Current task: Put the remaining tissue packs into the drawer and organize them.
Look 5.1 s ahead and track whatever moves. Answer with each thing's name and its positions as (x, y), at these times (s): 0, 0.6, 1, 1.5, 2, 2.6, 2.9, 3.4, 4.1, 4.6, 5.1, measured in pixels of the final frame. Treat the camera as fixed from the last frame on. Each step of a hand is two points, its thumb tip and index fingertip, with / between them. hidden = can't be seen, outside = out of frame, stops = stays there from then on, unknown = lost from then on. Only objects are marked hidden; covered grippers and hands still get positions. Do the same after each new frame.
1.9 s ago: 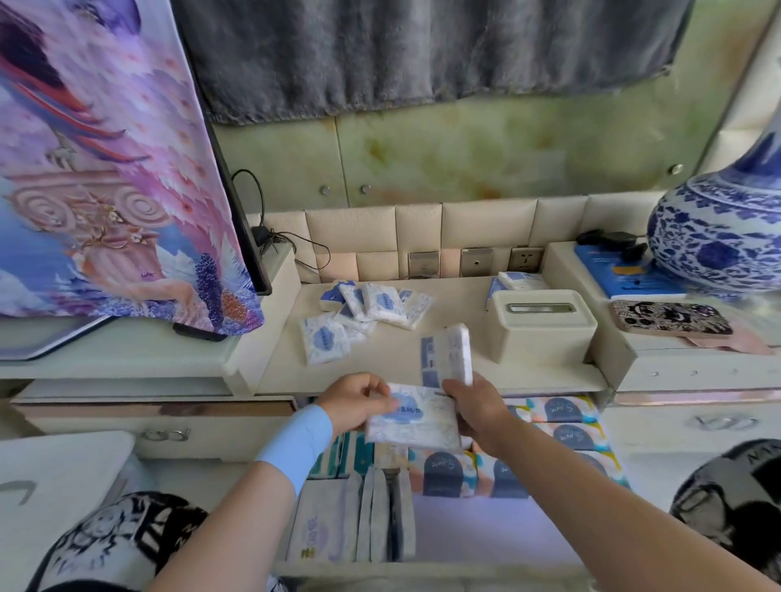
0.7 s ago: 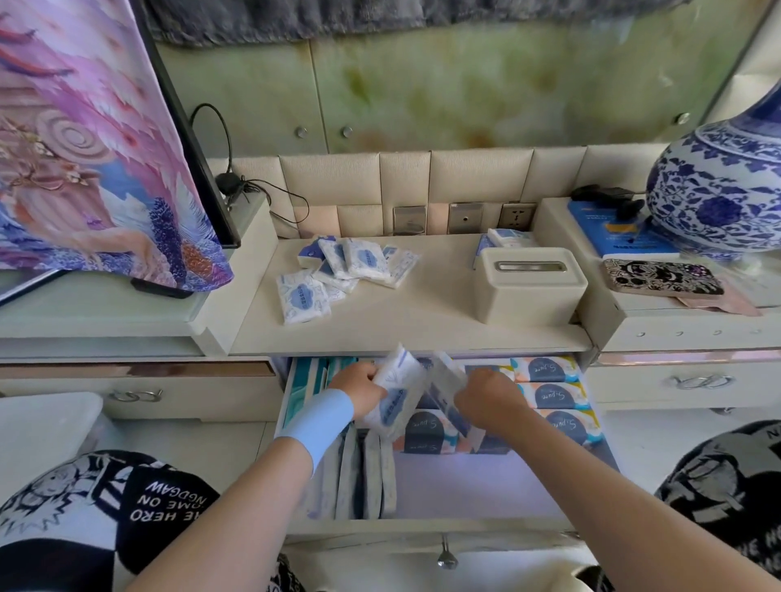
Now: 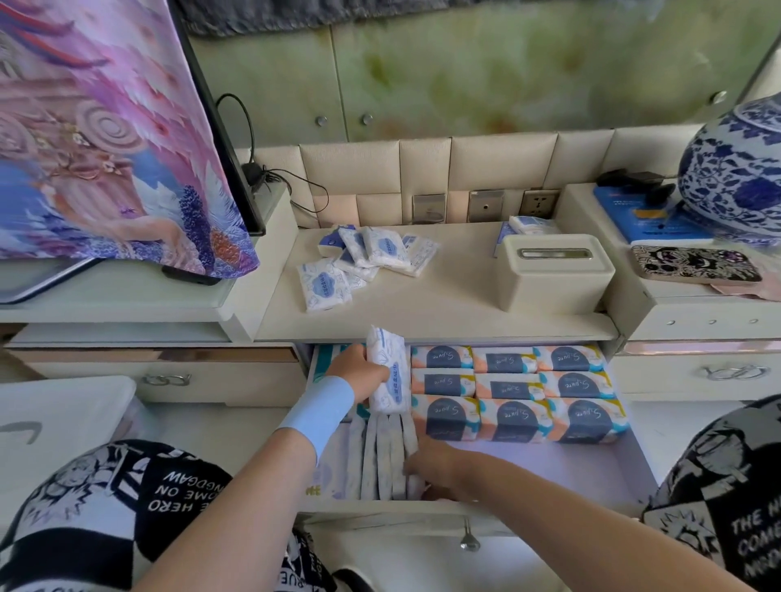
white tissue pack with blue label: (388, 370) (403, 373) (459, 396) (431, 456) (414, 462) (424, 455) stops
white tissue pack with blue label: (323, 284) (323, 284) (323, 284) (323, 284) (323, 284) (323, 284) (323, 284) (322, 281) (331, 285) (356, 312) (393, 312)
white tissue pack with blue label: (386, 247) (386, 247) (386, 247) (386, 247) (386, 247) (386, 247) (386, 247) (371, 236) (375, 259) (392, 302) (461, 310)
left hand: (385, 374)/(377, 364) (397, 378)/(394, 367) (437, 405)/(456, 402) (389, 451)/(404, 442) (397, 442)/(401, 411) (408, 424)/(410, 399) (374, 335)/(375, 317) (325, 299)/(308, 276) (331, 295)/(330, 285) (340, 319)/(347, 306) (380, 331)/(368, 286)
right hand: (405, 477)/(399, 456) (439, 392)/(427, 393) (447, 410)/(448, 405) (422, 459)/(433, 450) (411, 457)/(407, 442) (423, 415)/(413, 411) (418, 346)/(404, 345) (366, 273)/(360, 255) (406, 292)/(386, 276) (399, 337)/(404, 297) (473, 321)/(471, 322)

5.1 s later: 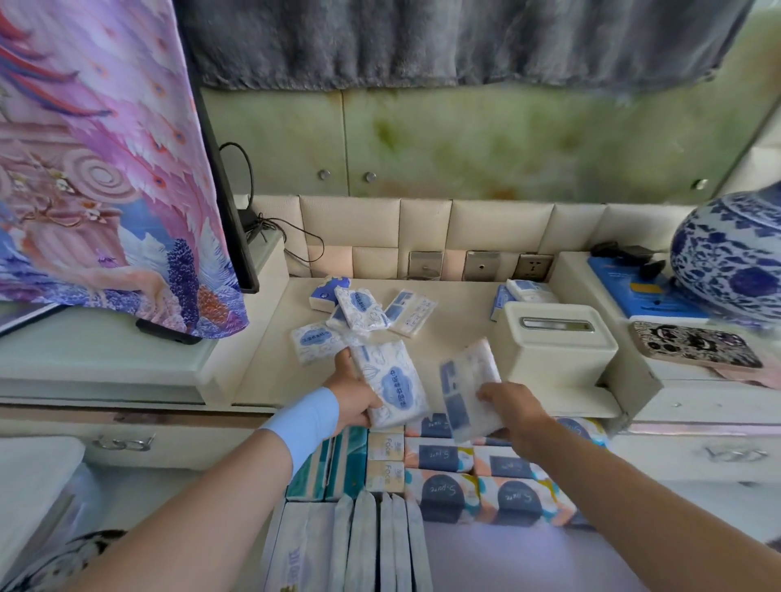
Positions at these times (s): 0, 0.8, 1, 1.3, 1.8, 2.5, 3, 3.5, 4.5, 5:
white tissue pack with blue label: (392, 383) (420, 470) (397, 457) (406, 458) (428, 464) (453, 488) (463, 481) (472, 551) (427, 556) (438, 555)
white tissue pack with blue label: (470, 391) (477, 477) (498, 506) (467, 544) (427, 564) stops
left hand: (376, 405)/(365, 351) (419, 470)/(423, 462) (378, 451)/(382, 438) (387, 461)/(380, 453) (413, 471)/(404, 458) (452, 433)/(459, 456) (465, 493)/(464, 470) (422, 567)/(434, 567) (410, 562)/(426, 494) (380, 370)/(382, 349)
right hand: (477, 397)/(474, 397) (486, 473)/(481, 472) (504, 499)/(505, 495) (475, 548)/(482, 541) (457, 485)/(447, 493) (458, 522)/(448, 443) (467, 449)/(462, 482) (482, 558)/(487, 537) (435, 529)/(433, 529) (436, 397)/(424, 396)

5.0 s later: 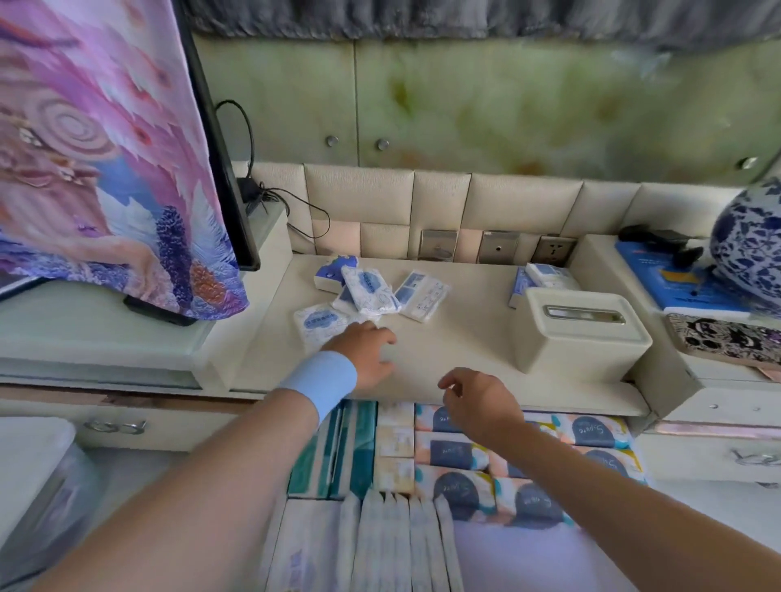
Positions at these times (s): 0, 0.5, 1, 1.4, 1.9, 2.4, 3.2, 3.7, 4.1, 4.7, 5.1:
white tissue pack with blue label: (370, 289) (364, 282) (377, 296) (407, 339) (434, 413) (440, 482) (449, 501) (449, 501) (424, 485) (422, 473) (457, 458)
white tissue pack with blue label: (421, 295) (421, 295) (428, 296) (455, 346) (517, 425) (497, 443) (483, 442) (512, 533) (512, 543) (455, 546) (459, 548)
left hand: (392, 359)/(394, 335) (372, 296)/(365, 269) (361, 304)/(362, 306) (387, 326)/(382, 301) (424, 407)/(424, 396) (419, 440)/(408, 396) (471, 421)/(476, 443) (420, 472)/(461, 457) (405, 467)/(418, 435) (412, 467)/(402, 458) (463, 465)/(441, 446)
right hand: (453, 390)/(439, 388) (394, 322)/(395, 282) (396, 318)/(410, 311) (442, 370)/(447, 344) (547, 417)/(505, 411) (528, 469)/(516, 451) (523, 477)/(514, 464) (537, 545)/(528, 515) (529, 555)/(527, 517) (478, 546)/(477, 552) (514, 489)/(504, 493)

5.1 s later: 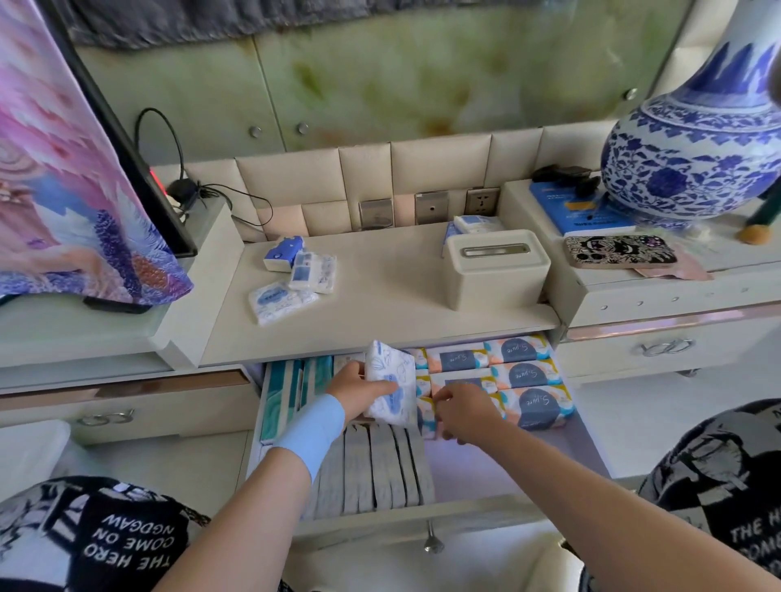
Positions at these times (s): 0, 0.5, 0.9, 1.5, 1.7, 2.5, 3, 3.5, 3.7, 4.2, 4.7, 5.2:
white tissue pack with blue label: (392, 383) (456, 419) (439, 442) (417, 466) (421, 467) (430, 462) stops
white tissue pack with blue label: (281, 302) (281, 302) (281, 302) (281, 302) (281, 302) (291, 305) (297, 307) (333, 332) (349, 348) (369, 368) (398, 388) (406, 399)
white tissue pack with blue label: (312, 272) (312, 272) (312, 272) (312, 272) (312, 272) (312, 272) (315, 269) (361, 296) (385, 315) (426, 351) (436, 386) (468, 407)
left hand: (395, 386)/(380, 377) (413, 417)/(428, 407) (407, 460)/(407, 440) (398, 479)/(402, 420) (407, 456)/(408, 416) (295, 301)/(288, 280) (293, 311)/(274, 287) (331, 339)/(304, 310) (341, 354)/(325, 337) (362, 364)/(349, 359) (400, 386)/(400, 371) (398, 398)/(392, 384)
right hand: (443, 400)/(438, 407) (455, 439)/(456, 435) (442, 475)/(444, 435) (419, 472)/(413, 448) (423, 449)/(427, 447) (332, 305)/(323, 288) (313, 304)/(299, 273) (364, 318)/(369, 306) (397, 344)/(391, 306) (434, 351)/(430, 352) (450, 379)/(450, 358) (458, 413)/(457, 411)

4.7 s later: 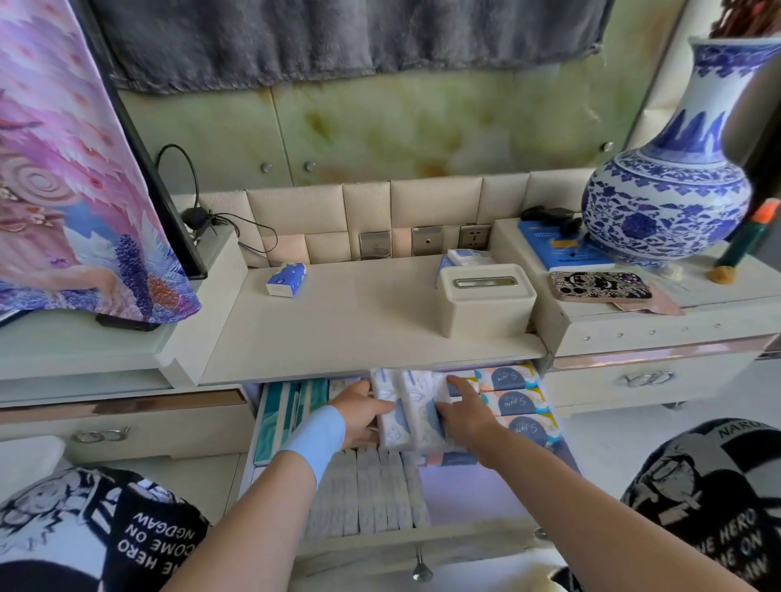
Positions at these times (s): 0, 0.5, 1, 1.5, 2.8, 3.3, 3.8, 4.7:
white tissue pack with blue label: (390, 410) (399, 422) (389, 406) (430, 381) (436, 482) (424, 487) stops
white tissue pack with blue label: (427, 409) (457, 429) (430, 485) (417, 486) stops
left hand: (393, 408)/(393, 393) (391, 420)/(385, 406) (381, 404)/(382, 399) (411, 406)/(402, 397) (395, 509)/(406, 435) (385, 506)/(367, 430) (385, 512)/(376, 435) (445, 335)/(437, 310)
right hand: (440, 402)/(441, 382) (448, 435)/(447, 434) (420, 489)/(429, 476) (458, 359)/(436, 411) (438, 473)/(424, 480) (423, 474)/(417, 481) (422, 468)/(421, 462) (487, 313)/(478, 296)

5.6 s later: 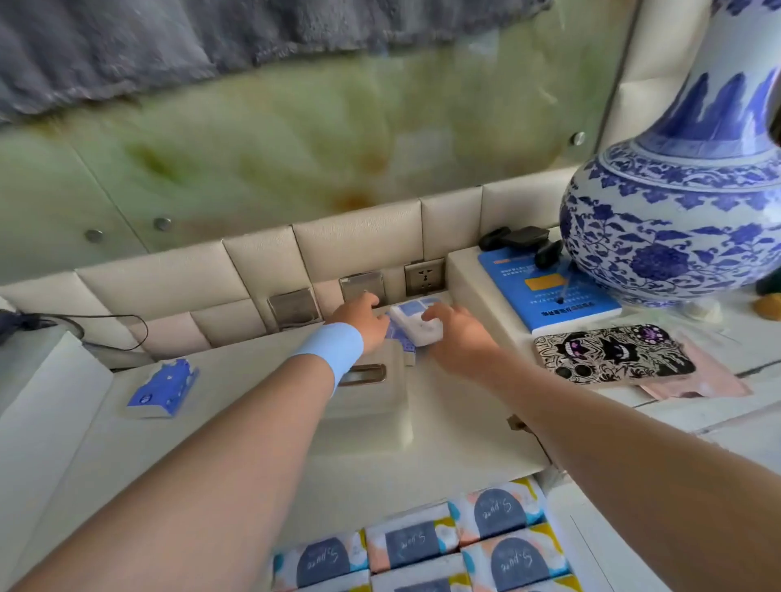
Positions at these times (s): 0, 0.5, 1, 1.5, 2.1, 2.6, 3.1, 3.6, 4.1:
small blue patterned tissue pack: (162, 389) (162, 389) (162, 389) (165, 387) (168, 384) (177, 477) outside outside outside
small blue tissue pack: (400, 339) (399, 331) (390, 288) (159, 395) (176, 469) (149, 567) outside outside outside
white tissue pack with blue label: (417, 321) (416, 306) (400, 267) (203, 348) (214, 411) (222, 470) outside outside outside
left hand: (381, 314)/(375, 300) (400, 313)/(395, 324) (381, 294)/(387, 293) (159, 403)/(158, 381) (177, 401)/(174, 376) (182, 497)/(184, 473) outside outside outside
right hand: (431, 343)/(426, 316) (405, 369)/(395, 300) (409, 303)/(399, 280) (214, 397)/(174, 392) (225, 469)/(194, 444) (221, 551)/(175, 511) outside outside outside

